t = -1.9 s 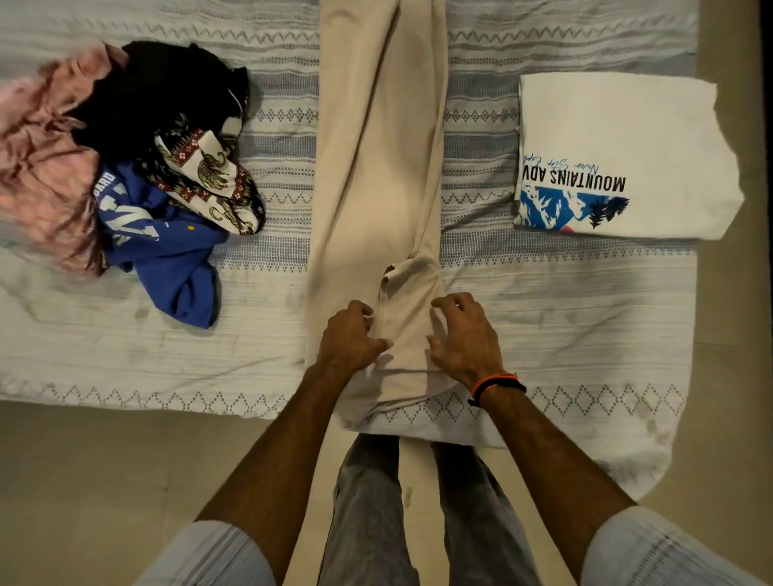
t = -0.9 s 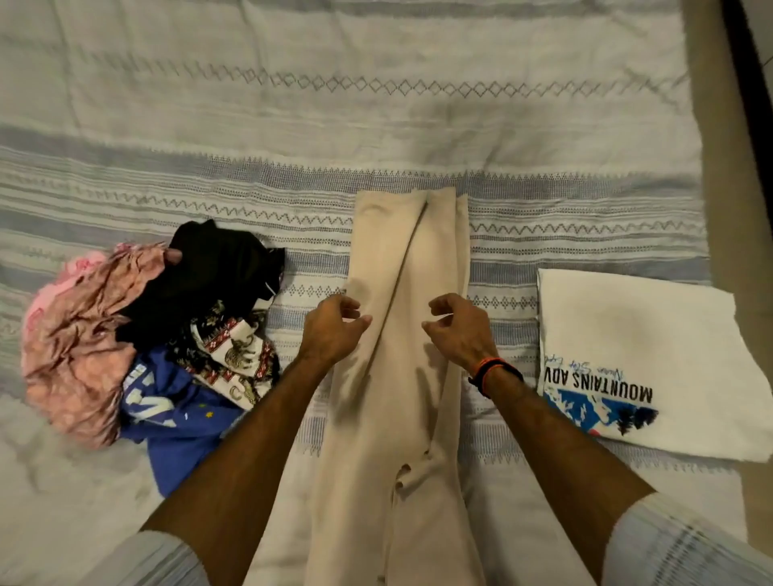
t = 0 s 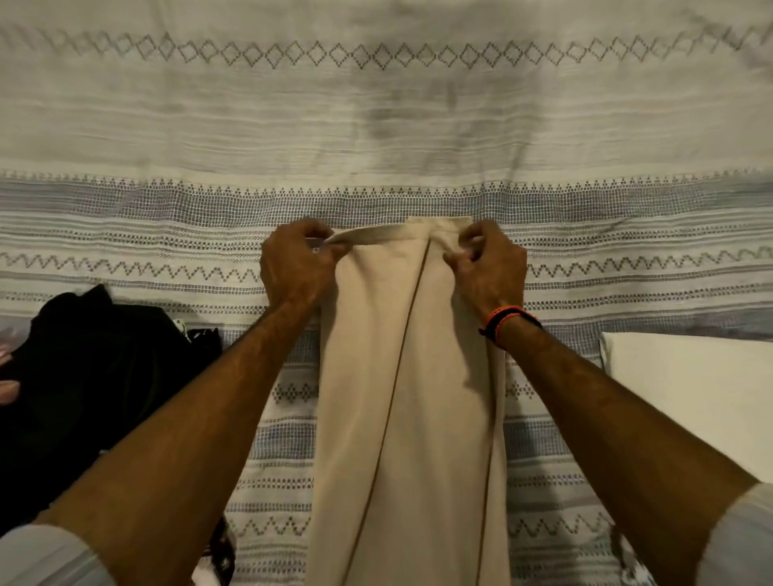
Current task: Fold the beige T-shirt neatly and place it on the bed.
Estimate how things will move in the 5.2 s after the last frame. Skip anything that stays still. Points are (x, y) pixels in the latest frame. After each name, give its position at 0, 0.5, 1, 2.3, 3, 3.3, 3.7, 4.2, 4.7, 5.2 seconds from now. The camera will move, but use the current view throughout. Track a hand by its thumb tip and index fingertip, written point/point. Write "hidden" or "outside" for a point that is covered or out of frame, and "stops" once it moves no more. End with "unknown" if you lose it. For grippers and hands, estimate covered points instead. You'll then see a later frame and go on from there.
beige T-shirt: (408, 447) (407, 449) (407, 452) (402, 470) (403, 476) (403, 467) (404, 459) (405, 461) (403, 468) (405, 482)
left hand: (345, 237)/(330, 229) (312, 235)/(276, 221) (313, 238)/(275, 225) (328, 434)/(289, 412) (328, 438)/(334, 372) (346, 414)/(346, 346) (404, 406)/(345, 308) (391, 340)/(326, 249) (396, 444)/(355, 381) (352, 555)/(318, 499)
right hand: (452, 255)/(464, 241) (471, 234)/(482, 235) (453, 230)/(480, 231) (468, 416)/(474, 414) (442, 402)/(463, 351) (481, 333)/(493, 328) (445, 330)/(466, 286) (433, 275)/(469, 227) (420, 452)/(434, 392) (468, 555)/(485, 528)

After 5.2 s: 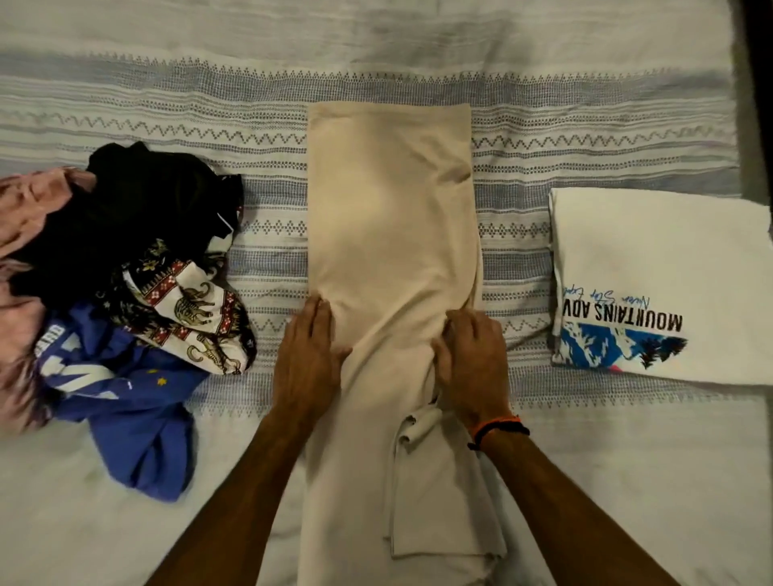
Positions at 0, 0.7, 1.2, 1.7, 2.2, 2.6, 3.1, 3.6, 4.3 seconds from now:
beige T-shirt: (391, 338) (389, 341) (391, 343) (395, 341) (398, 347) (393, 363) (396, 391) (403, 434) (392, 300)
left hand: (347, 346)/(321, 305) (333, 369)/(297, 346) (343, 366)/(307, 325) (376, 445)/(328, 323) (366, 456)/(303, 384) (341, 499)/(304, 478) outside/(332, 561) outside (293, 323)/(313, 325)
right hand: (436, 339)/(450, 321) (440, 355)/(451, 353) (443, 361)/(453, 317) (427, 356)/(469, 312) (468, 415)/(485, 397) (439, 490)/(473, 468) (462, 550)/(478, 535) (480, 580)/(493, 577) (482, 330)/(479, 330)

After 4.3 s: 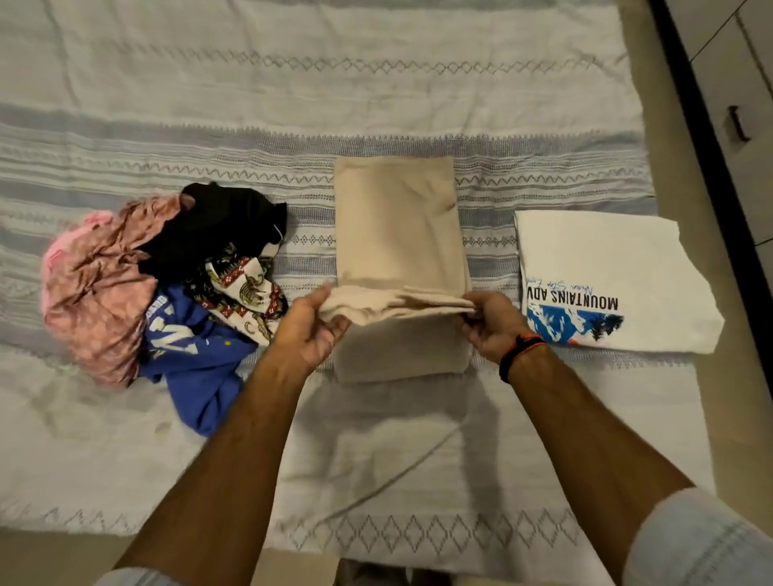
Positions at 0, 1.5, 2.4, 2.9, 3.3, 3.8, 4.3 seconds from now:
beige T-shirt: (399, 272) (412, 310) (417, 307) (412, 314) (413, 319) (412, 311) (510, 273)
left hand: (332, 286)/(344, 290) (351, 395)/(347, 396) (345, 283)/(347, 282) (385, 341)/(364, 306) (381, 299)/(356, 304) (381, 285)/(366, 277) (501, 235)/(486, 221)
right hand: (462, 294)/(460, 295) (484, 384)/(490, 381) (483, 266)/(491, 277) (439, 322)/(453, 292) (449, 291)/(480, 292) (455, 270)/(467, 271) (598, 223)/(604, 230)

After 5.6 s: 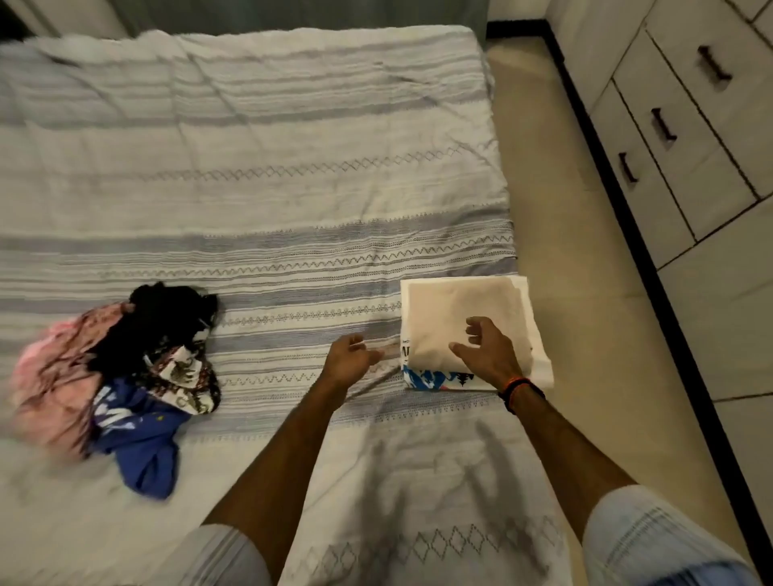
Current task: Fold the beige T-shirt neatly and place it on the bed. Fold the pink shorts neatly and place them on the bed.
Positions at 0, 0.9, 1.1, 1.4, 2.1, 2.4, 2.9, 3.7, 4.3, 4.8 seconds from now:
pink leaf-print shorts: (63, 384) (63, 384) (63, 384) (63, 384) (88, 385) (90, 384) (45, 384) outside outside outside
left hand: (383, 352)/(362, 337) (9, 492)/(11, 481) outside outside (47, 335)/(46, 328) (54, 336)/(49, 328) (11, 322)/(15, 310) outside outside outside
right hand: (449, 347)/(468, 324) (96, 456)/(119, 424) (71, 439)/(88, 415) (43, 411)/(61, 389) (81, 312)/(105, 293) (85, 316)/(92, 319) outside outside outside outside

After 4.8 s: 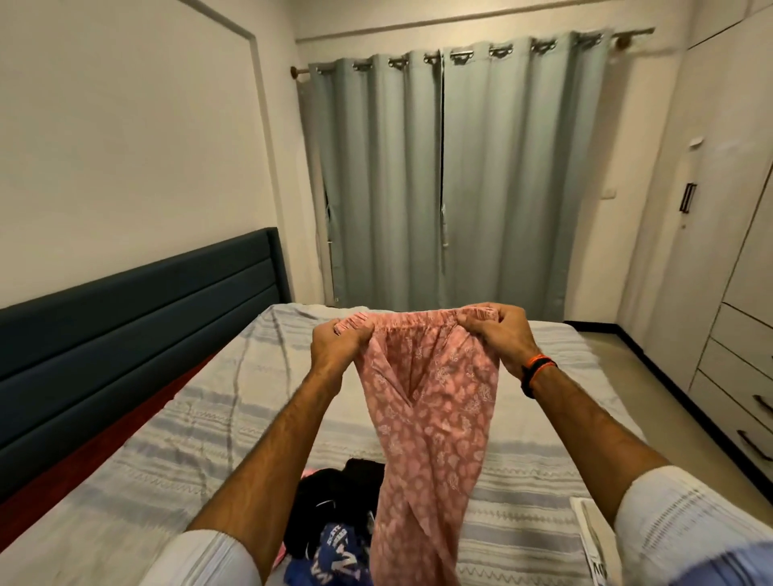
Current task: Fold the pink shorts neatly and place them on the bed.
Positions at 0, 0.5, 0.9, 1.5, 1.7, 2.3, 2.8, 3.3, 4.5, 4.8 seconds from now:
pink leaf-print shorts: (429, 435) (503, 400) (509, 398) (516, 437) (508, 438) (500, 431) (507, 445) (513, 439) (502, 353) (516, 411)
left hand: (367, 321)/(360, 325) (431, 303)/(423, 309) (444, 311)/(440, 317) (514, 334)/(518, 331) (518, 344)/(521, 338) (486, 346)/(474, 332) (492, 341)/(480, 338) (495, 356)/(479, 359) (484, 316)/(480, 318) (494, 416)/(490, 421)
right hand: (455, 320)/(462, 318) (548, 293)/(551, 291) (569, 301)/(572, 311) (511, 322)/(504, 333) (504, 330)/(495, 334) (504, 329)/(497, 319) (540, 330)/(534, 325) (553, 345)/(552, 354) (540, 310)/(538, 310) (557, 407)/(558, 410)

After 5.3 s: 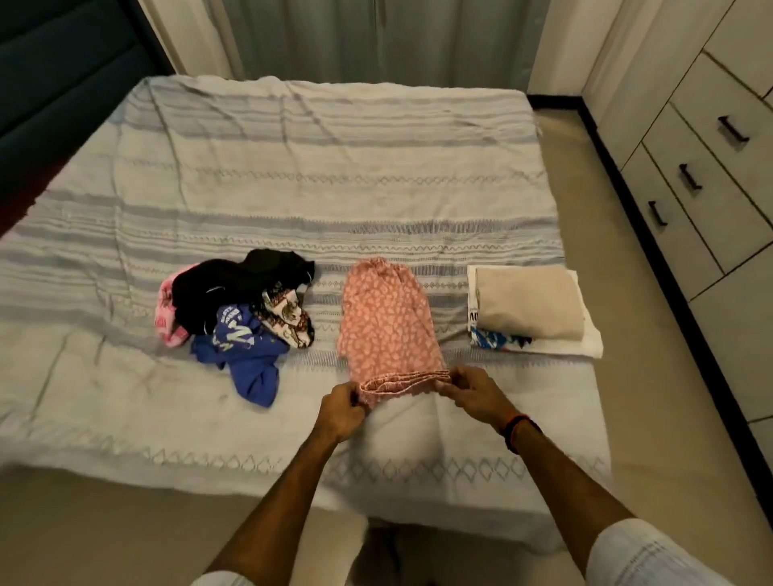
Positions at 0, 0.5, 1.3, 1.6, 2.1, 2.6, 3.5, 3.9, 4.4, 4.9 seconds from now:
pink leaf-print shorts: (389, 329) (392, 377) (386, 343) (387, 350) (387, 345) (395, 382) (382, 347) (388, 359) stops
left hand: (368, 406)/(367, 399) (371, 463)/(370, 453) (376, 389)/(362, 362) (379, 431)/(378, 394) (368, 419)/(374, 399) (361, 446)/(370, 432) (369, 360)/(360, 332) (376, 390)/(372, 357) (371, 367)/(337, 362) (384, 361)/(359, 359)
right hand: (439, 384)/(440, 387) (438, 443)/(443, 445) (409, 376)/(413, 361) (423, 416)/(409, 383) (429, 397)/(417, 391) (448, 431)/(432, 425) (401, 348)/(401, 337) (409, 376)/(406, 354) (411, 357)/(435, 346) (409, 353)/(420, 348)

